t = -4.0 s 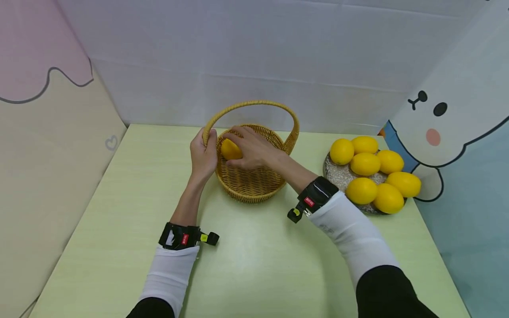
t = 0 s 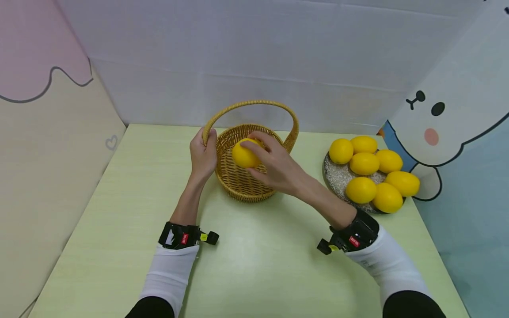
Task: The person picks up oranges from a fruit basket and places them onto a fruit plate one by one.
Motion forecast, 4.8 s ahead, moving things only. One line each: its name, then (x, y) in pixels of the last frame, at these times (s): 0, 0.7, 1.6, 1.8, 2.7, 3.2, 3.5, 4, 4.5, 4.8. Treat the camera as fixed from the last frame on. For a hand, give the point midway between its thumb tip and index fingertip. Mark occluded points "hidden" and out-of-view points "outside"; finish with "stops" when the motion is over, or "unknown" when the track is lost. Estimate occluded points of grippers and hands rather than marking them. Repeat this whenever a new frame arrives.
yellow-orange citrus fruit: (247, 154) (260, 161) (296, 164) (302, 165) (335, 165) (344, 168) stops
right hand: (245, 157) (258, 166) (293, 167) (299, 168) (332, 167) (340, 169) (339, 171) (338, 172) stops

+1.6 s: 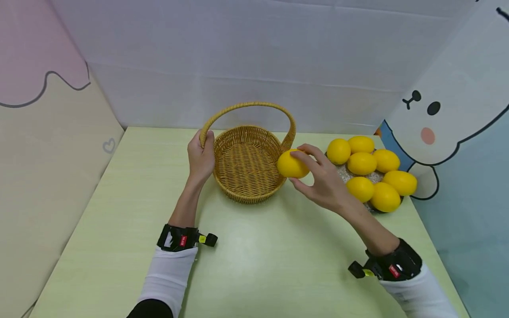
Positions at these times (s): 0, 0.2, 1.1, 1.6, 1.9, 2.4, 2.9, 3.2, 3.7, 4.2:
yellow-orange citrus fruit: (293, 164) (299, 165) (332, 165) (341, 168) (340, 170) (341, 169) (341, 170) (339, 171) stops
right hand: (291, 168) (297, 169) (329, 167) (338, 169) (337, 171) (335, 172) (334, 172) (333, 174) (332, 175) (327, 175)

